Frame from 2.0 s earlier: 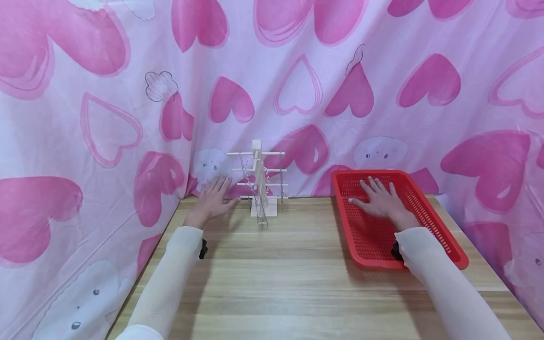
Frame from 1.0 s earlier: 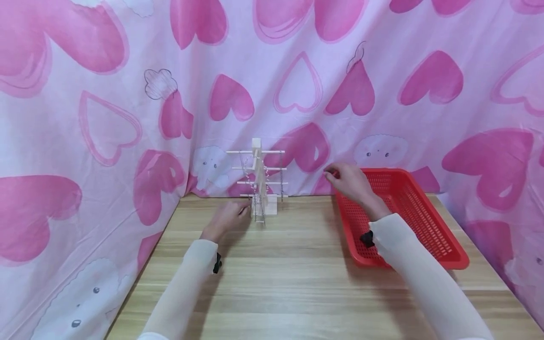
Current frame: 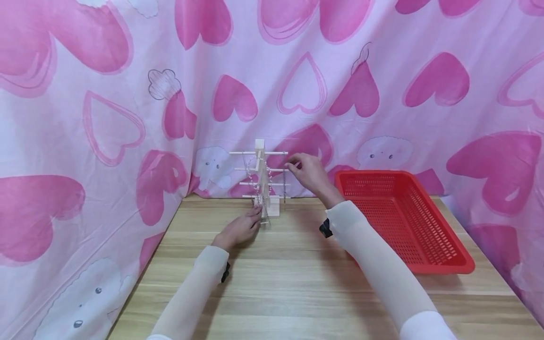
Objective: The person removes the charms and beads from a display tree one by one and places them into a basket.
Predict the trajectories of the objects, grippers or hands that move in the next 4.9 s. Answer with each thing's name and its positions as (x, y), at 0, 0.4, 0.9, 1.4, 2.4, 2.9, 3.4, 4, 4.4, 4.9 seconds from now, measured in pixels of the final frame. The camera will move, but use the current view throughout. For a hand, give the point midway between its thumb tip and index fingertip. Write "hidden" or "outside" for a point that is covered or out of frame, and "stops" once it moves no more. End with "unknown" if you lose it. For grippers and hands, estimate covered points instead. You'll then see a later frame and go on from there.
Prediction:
thin silver chain necklace: (285, 179) (284, 179) (284, 180) (288, 179) (302, 175) (310, 171) (323, 165) (350, 155) (365, 159) (376, 168)
right hand: (287, 164) (281, 163) (282, 160) (288, 155) (305, 146) (315, 140) (329, 133) (359, 123) (377, 126) (389, 138)

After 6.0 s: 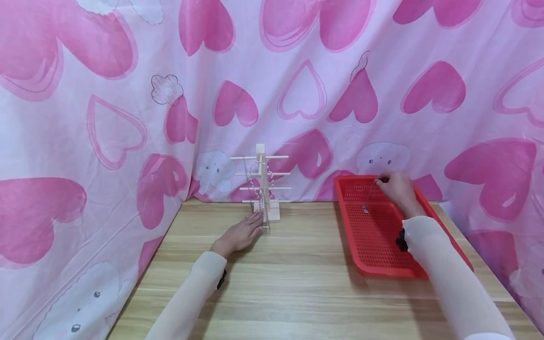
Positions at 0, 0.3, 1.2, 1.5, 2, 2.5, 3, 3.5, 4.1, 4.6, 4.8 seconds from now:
right hand: (380, 181) (377, 189) (372, 198) (366, 193) (334, 180) (293, 184) (269, 193) (263, 195) stops

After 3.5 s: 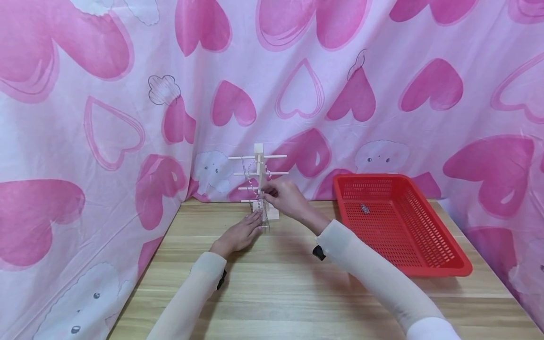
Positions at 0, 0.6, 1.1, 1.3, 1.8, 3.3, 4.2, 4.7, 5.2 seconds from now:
silver necklace with bar pendant: (264, 212) (264, 212) (263, 212) (263, 212) (264, 210) (297, 185) (333, 173) (354, 170) (374, 172)
right hand: (261, 195) (262, 193) (262, 193) (262, 193) (263, 190) (301, 160) (340, 145) (365, 143) (387, 144)

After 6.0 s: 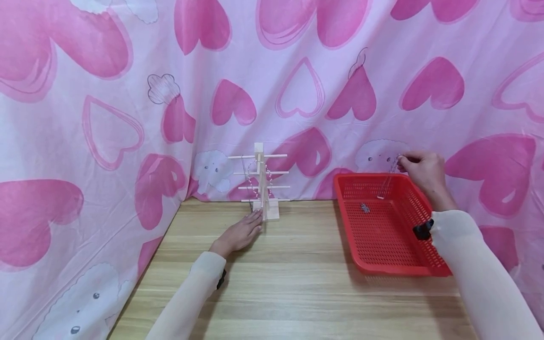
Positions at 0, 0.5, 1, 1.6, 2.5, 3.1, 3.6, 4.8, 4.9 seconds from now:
silver necklace with bar pendant: (389, 178) (388, 192) (386, 201) (384, 206) stops
right hand: (403, 155) (403, 169) (403, 181) (400, 190) (388, 185) (353, 175) (323, 172) (272, 166) (271, 166)

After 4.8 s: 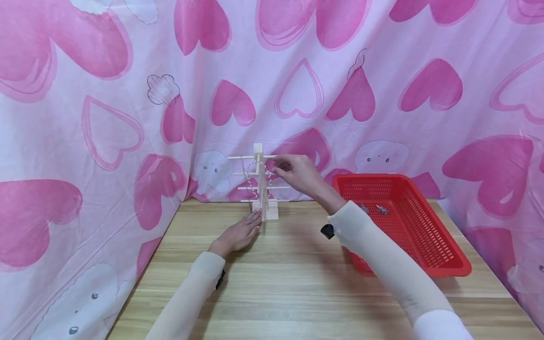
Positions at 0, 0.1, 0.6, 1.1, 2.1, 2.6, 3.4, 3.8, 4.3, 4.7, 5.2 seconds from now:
white pearl bead necklace: (259, 186) (259, 186) (259, 186) (260, 185) (259, 187) (259, 188) (258, 190) (260, 191) (267, 190) (276, 185) (292, 176)
right hand: (271, 166) (270, 167) (266, 168) (264, 171) (265, 170) (265, 170) (264, 171) (267, 172) (273, 171) (285, 165) (303, 157)

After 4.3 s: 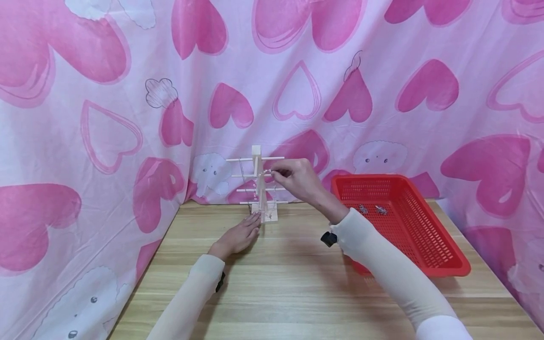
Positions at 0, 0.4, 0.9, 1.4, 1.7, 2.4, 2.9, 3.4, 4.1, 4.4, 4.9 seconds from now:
white pearl bead necklace: (265, 192) (275, 186) (290, 178) (306, 173) (318, 169) (348, 163) (367, 161) (371, 174) (363, 194) (360, 200) (358, 208)
right hand: (271, 173) (282, 167) (301, 158) (318, 152) (330, 147) (363, 139) (384, 137) (388, 154) (377, 176) (374, 186) (370, 195)

